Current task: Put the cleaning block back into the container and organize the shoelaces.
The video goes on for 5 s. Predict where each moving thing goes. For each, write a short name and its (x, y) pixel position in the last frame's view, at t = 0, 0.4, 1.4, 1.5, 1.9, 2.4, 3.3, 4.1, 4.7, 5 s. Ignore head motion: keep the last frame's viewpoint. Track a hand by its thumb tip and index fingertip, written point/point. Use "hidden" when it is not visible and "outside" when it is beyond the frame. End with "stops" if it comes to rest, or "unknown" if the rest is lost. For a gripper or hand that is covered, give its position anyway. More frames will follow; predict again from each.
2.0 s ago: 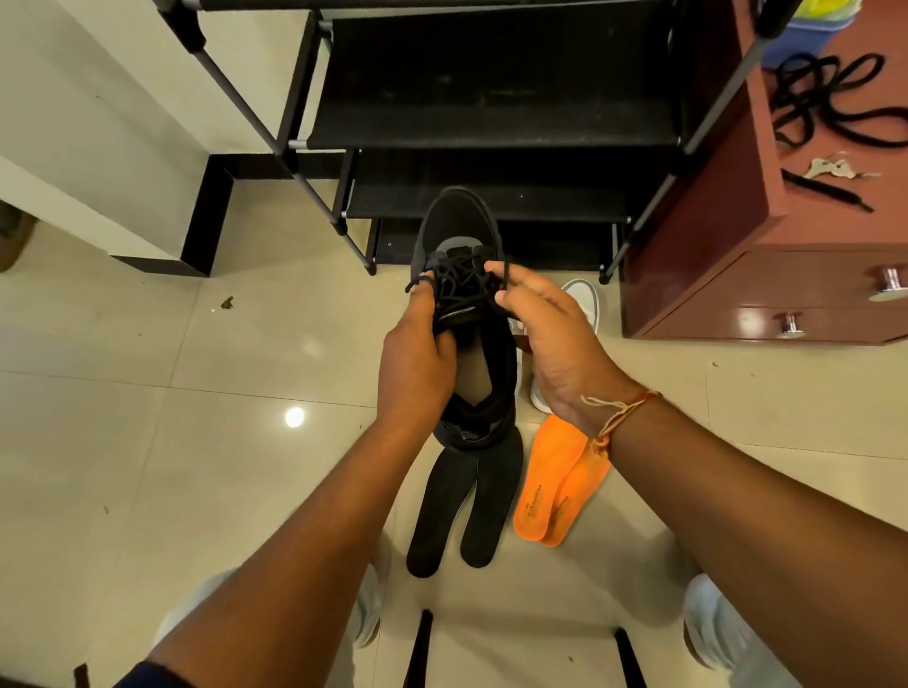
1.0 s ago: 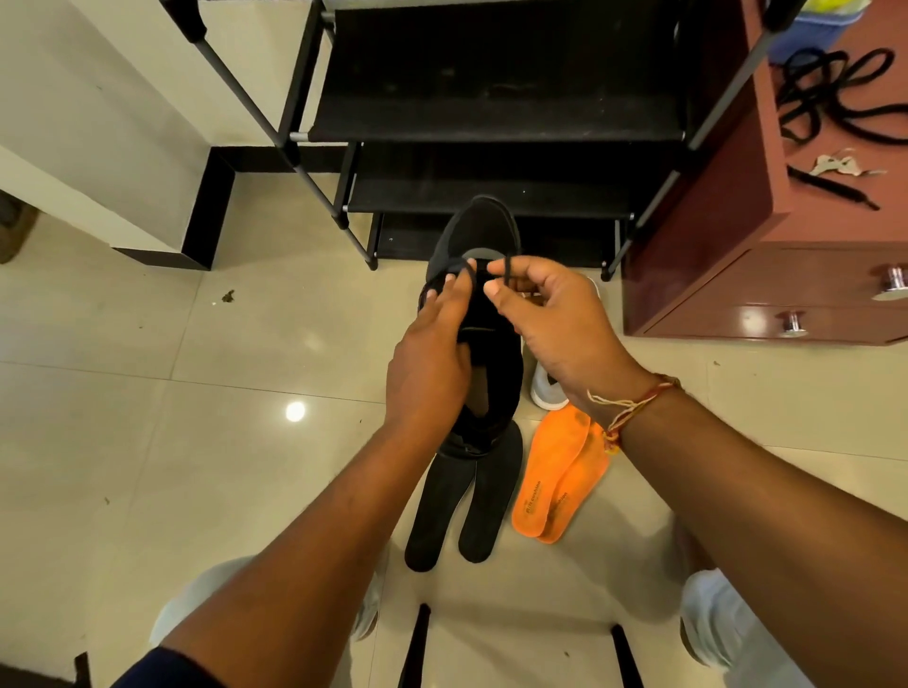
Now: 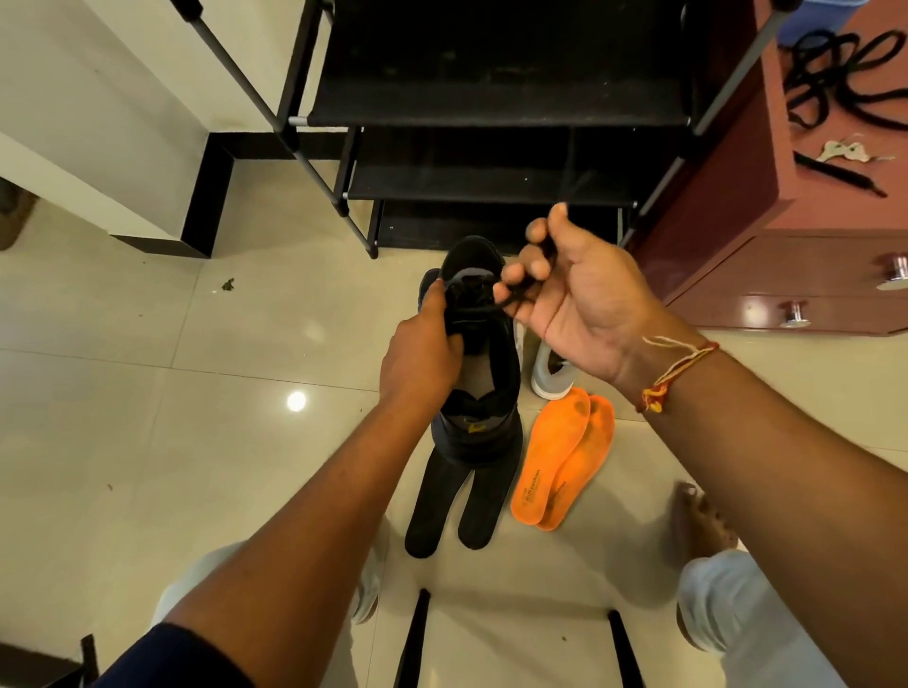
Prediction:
black sneaker: (477, 340) (454, 302) (459, 319) (455, 322) (463, 301) (435, 331) (373, 367) (285, 353) outside outside
black sneaker: hidden hidden hidden hidden hidden hidden (437, 332) (444, 305) outside outside
left hand: (451, 326)/(440, 274) (432, 306)/(425, 256) (437, 305)/(429, 267) (427, 302)/(421, 264) (435, 293)/(425, 248) (456, 376)/(447, 378) (376, 397)/(372, 403) (315, 422)/(328, 417) outside outside
right hand: (551, 209)/(528, 236) (503, 350)/(458, 349) (469, 344)/(451, 314) (489, 336)/(447, 308) (486, 327)/(517, 329) (461, 345)/(483, 360) (441, 382)/(450, 385) (491, 374)/(478, 369) outside outside

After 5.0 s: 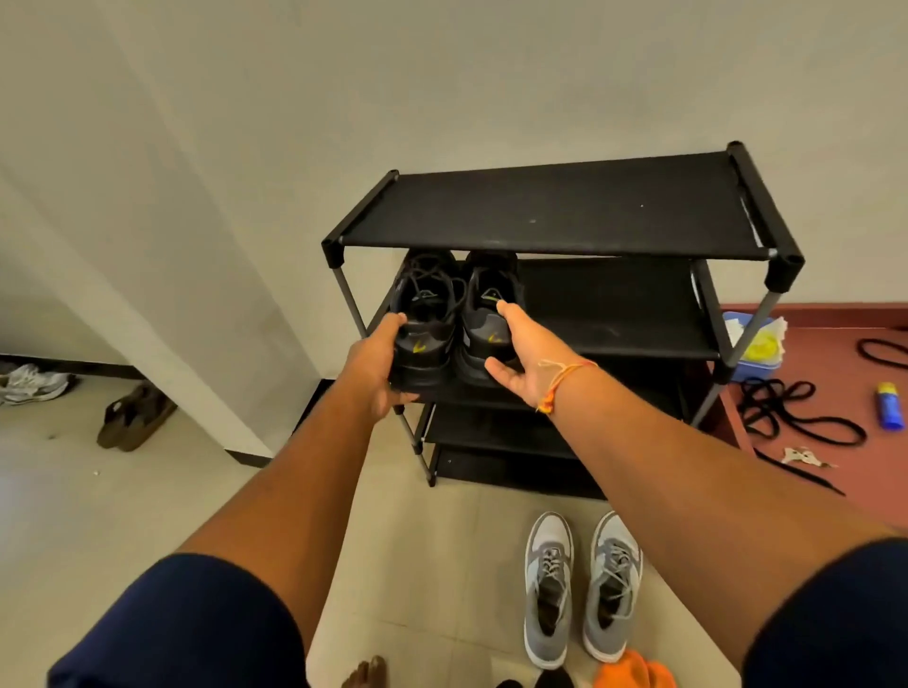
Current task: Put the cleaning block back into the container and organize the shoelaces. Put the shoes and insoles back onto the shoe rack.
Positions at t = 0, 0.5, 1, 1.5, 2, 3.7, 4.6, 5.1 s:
black sneaker: (424, 318) (422, 308) (417, 301) (417, 306) stops
white and grey sneaker: (548, 587) (548, 587) (548, 587) (548, 587) (548, 587) (543, 589) (562, 446) (567, 370)
white and grey sneaker: (613, 584) (613, 584) (613, 584) (613, 584) (613, 584) (605, 591) (696, 480) (669, 343)
left hand: (410, 321)/(416, 335) (407, 303)/(414, 322) (419, 338)/(403, 315) (421, 341)/(403, 317) (424, 373)/(399, 377) (536, 641)/(533, 651) (556, 555)/(556, 555) unknown
right hand: (494, 302)/(494, 319) (483, 304)/(489, 323) (480, 342)/(508, 328) (479, 353)/(500, 326) (502, 395)/(524, 385) (606, 640)/(611, 645) (691, 555)/(704, 562) (662, 359)/(679, 370)

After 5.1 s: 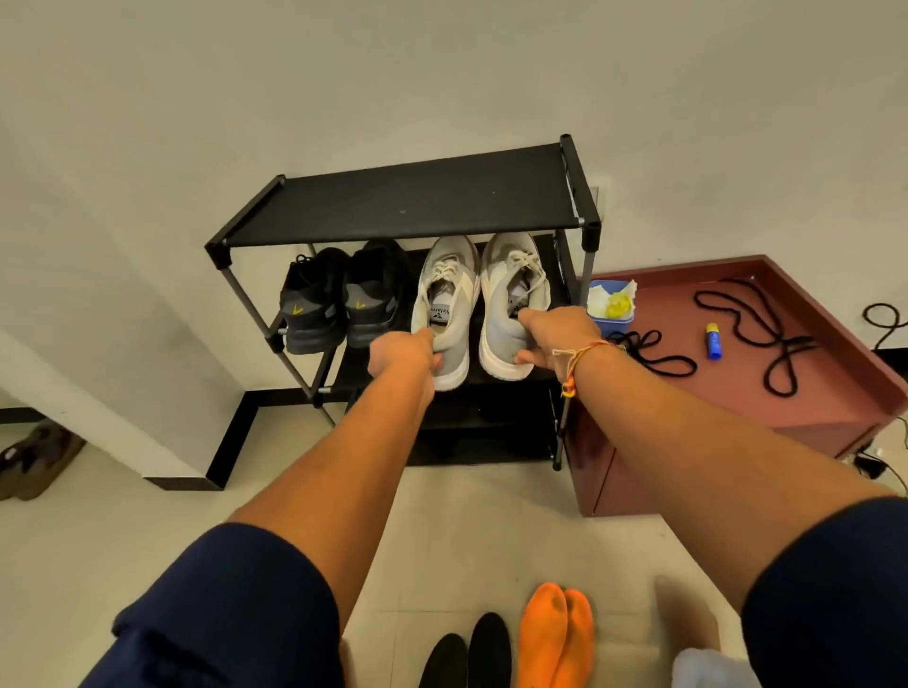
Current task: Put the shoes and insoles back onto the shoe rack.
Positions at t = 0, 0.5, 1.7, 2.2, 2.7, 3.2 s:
white and grey sneaker: (442, 337) (448, 291) (440, 320) stops
white and grey sneaker: (512, 302) (497, 288) (498, 315) stops
orange insole: (577, 640) (577, 640) (577, 640) (577, 640) (566, 642) (562, 616)
right hand: (508, 316)/(525, 324) (503, 272)/(515, 290) (500, 615)/(502, 624) outside outside (557, 659)/(556, 668)

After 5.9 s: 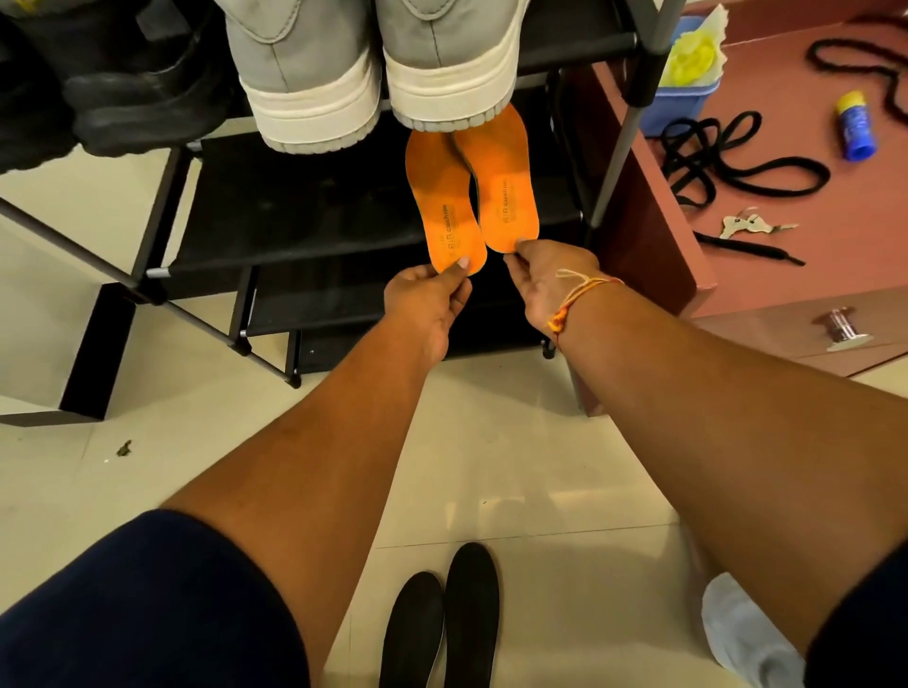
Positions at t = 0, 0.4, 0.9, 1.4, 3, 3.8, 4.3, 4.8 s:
black insole: (413, 631) (413, 631) (413, 631) (415, 654) (243, 324) (246, 256) (247, 223) (249, 216)
black insole: (471, 617) (471, 617) (471, 617) (467, 632) (334, 296) (311, 208) (303, 208) (301, 202)
left hand: (469, 262)/(457, 265) (454, 383)/(446, 384) (408, 665)/(390, 668) outside (231, 420)/(225, 385) unknown
right hand: (512, 243)/(520, 240) (483, 364)/(491, 368) (483, 649)/(482, 667) (468, 677)/outside (360, 391)/(353, 316) (331, 266)/(334, 263) (322, 284)/(330, 273) (326, 277)/(342, 272)

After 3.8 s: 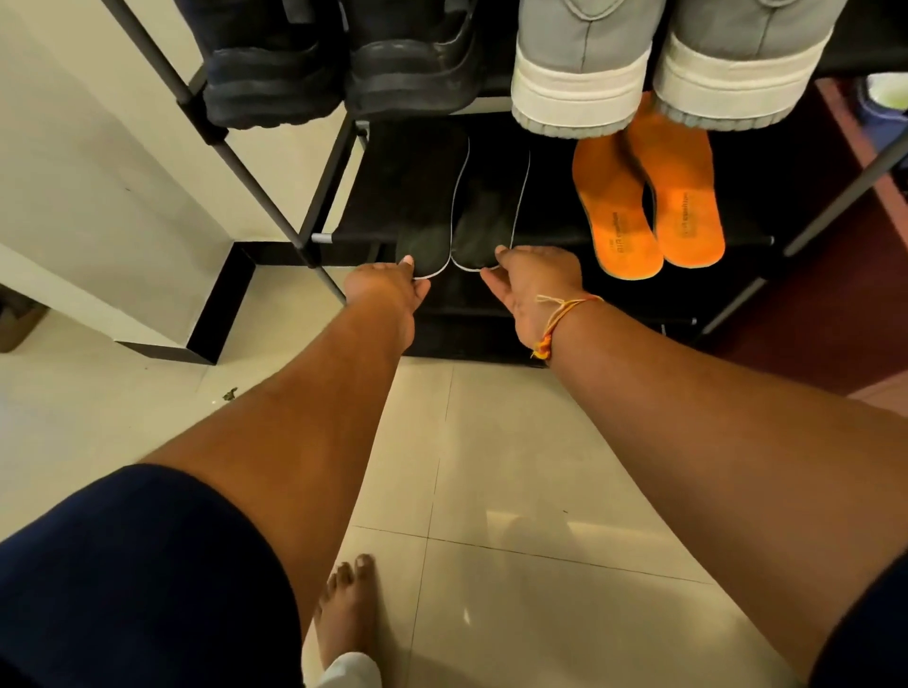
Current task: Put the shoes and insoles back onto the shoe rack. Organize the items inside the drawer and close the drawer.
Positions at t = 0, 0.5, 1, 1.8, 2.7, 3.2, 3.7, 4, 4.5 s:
black insole: (418, 232) (416, 203) (421, 196) (423, 212) stops
black insole: (490, 196) (476, 195) (476, 189) (485, 216) stops
right hand: (496, 256)/(506, 254) (478, 272)/(490, 263) (488, 267)/(501, 263) unknown

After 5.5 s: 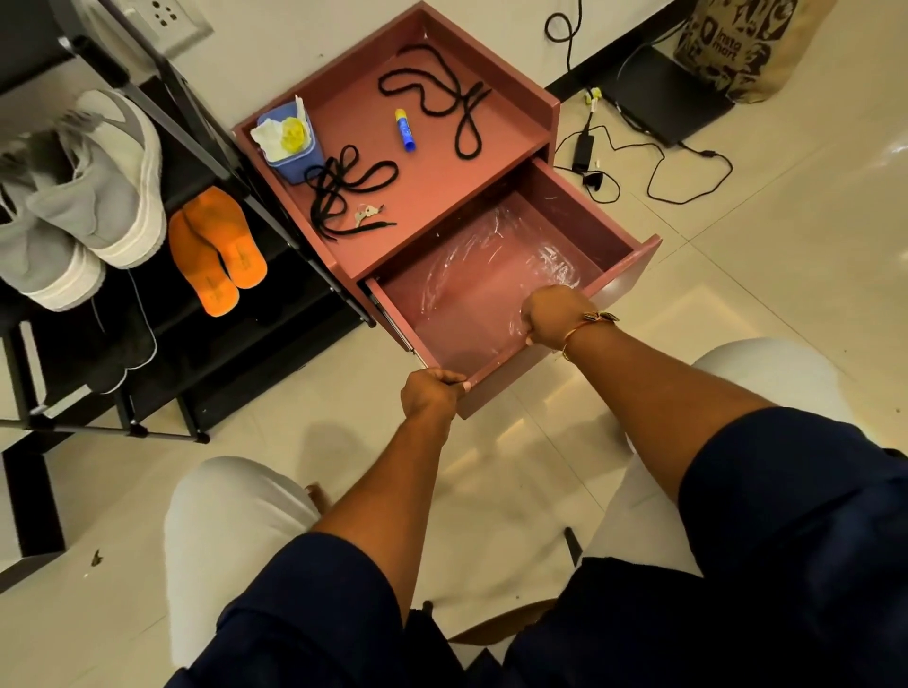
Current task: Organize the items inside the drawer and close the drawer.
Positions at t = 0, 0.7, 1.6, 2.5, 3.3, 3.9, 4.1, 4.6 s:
reddish-brown drawer: (508, 284) (472, 284) stops
bunch of keys: (367, 214) (367, 214) (390, 212) (444, 327) stops
blue glue stick with yellow cap: (404, 131) (404, 131) (404, 131) (404, 131) (403, 125) (476, 212) (532, 269) (549, 248)
left hand: (470, 385)/(463, 381) (378, 270)/(405, 283) (364, 261)/(391, 271) (399, 270)/(410, 279) (380, 256)/(408, 265) (397, 257)/(424, 270) (405, 262)/(430, 276) (406, 271)/(428, 284)
right hand: (532, 336)/(535, 326) (407, 245)/(419, 258) (408, 209)/(408, 211) (447, 292)/(451, 298) (399, 153)/(406, 148) (476, 228)/(483, 216) (538, 280)/(546, 277) (560, 259)/(570, 253)

